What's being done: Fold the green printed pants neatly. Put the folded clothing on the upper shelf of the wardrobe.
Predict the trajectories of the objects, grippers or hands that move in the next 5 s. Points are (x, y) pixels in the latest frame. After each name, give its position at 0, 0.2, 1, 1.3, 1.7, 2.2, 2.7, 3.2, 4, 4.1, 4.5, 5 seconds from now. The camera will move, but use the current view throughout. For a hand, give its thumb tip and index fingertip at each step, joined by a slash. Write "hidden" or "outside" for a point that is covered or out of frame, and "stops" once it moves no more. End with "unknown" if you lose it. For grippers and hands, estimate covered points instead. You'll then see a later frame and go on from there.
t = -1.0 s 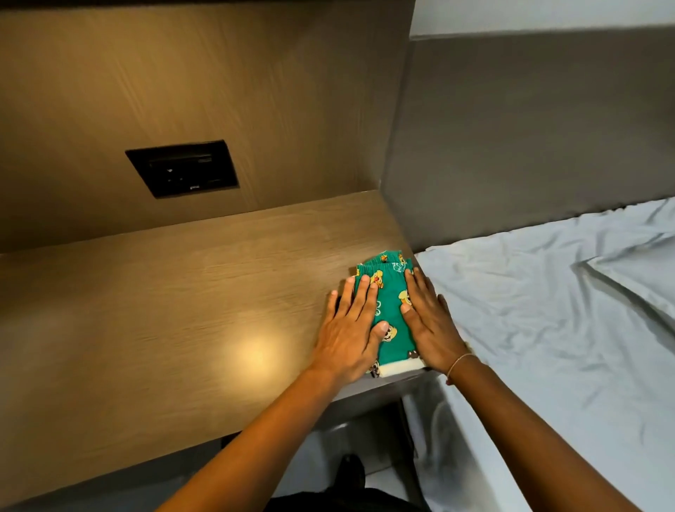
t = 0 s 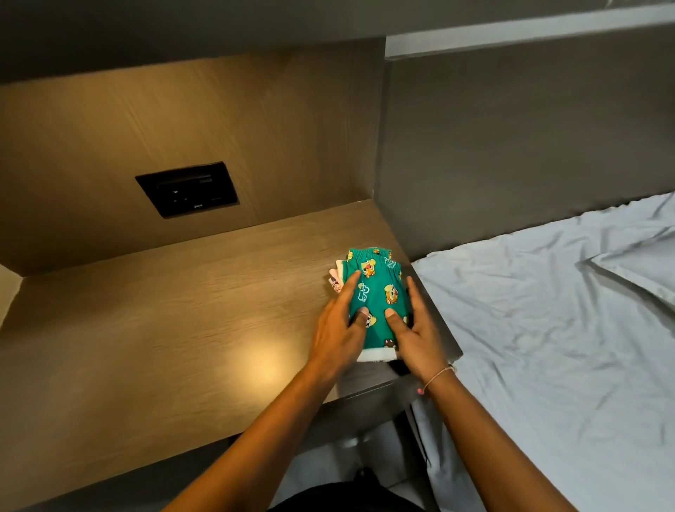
folded clothes stack with green printed pants: (377, 303) (366, 301) (191, 356) (86, 328) (54, 324) (53, 327) (37, 337) outside hidden hidden hidden hidden
left hand: (367, 308)/(358, 272) (353, 301)/(344, 259) (175, 360)/(155, 323) (76, 337)/(56, 301) (48, 331)/(35, 302) (46, 332)/(30, 304) (37, 345)/(20, 313) (9, 505)/outside unknown
right hand: (386, 307)/(404, 277) (386, 292)/(387, 279) (217, 343)/(217, 313) (118, 315)/(119, 286) (74, 309)/(83, 287) (82, 313)/(86, 288) (84, 320)/(85, 290) (106, 456)/(74, 380) unknown

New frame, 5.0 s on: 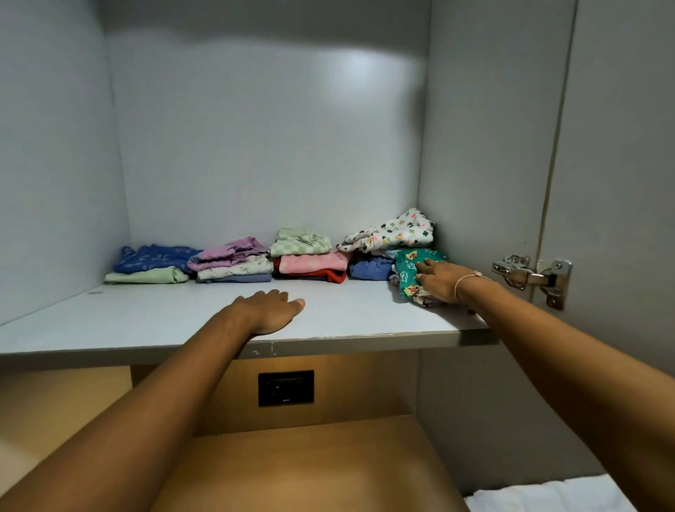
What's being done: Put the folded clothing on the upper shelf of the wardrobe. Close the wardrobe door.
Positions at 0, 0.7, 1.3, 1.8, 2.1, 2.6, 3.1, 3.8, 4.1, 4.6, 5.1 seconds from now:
brown wardrobe door with black handle: hidden outside outside hidden hidden (38, 40) outside hidden hidden hidden hidden
brown wardrobe door with black handle: (620, 179) (620, 179) (620, 179) (620, 179) (620, 179) (620, 179) (620, 179) (620, 179) (674, 32) (599, 76) (410, 110)
left hand: (302, 299)/(287, 291) (207, 253)/(192, 226) unknown
right hand: (419, 274)/(418, 263) (372, 247)/(373, 206) unknown

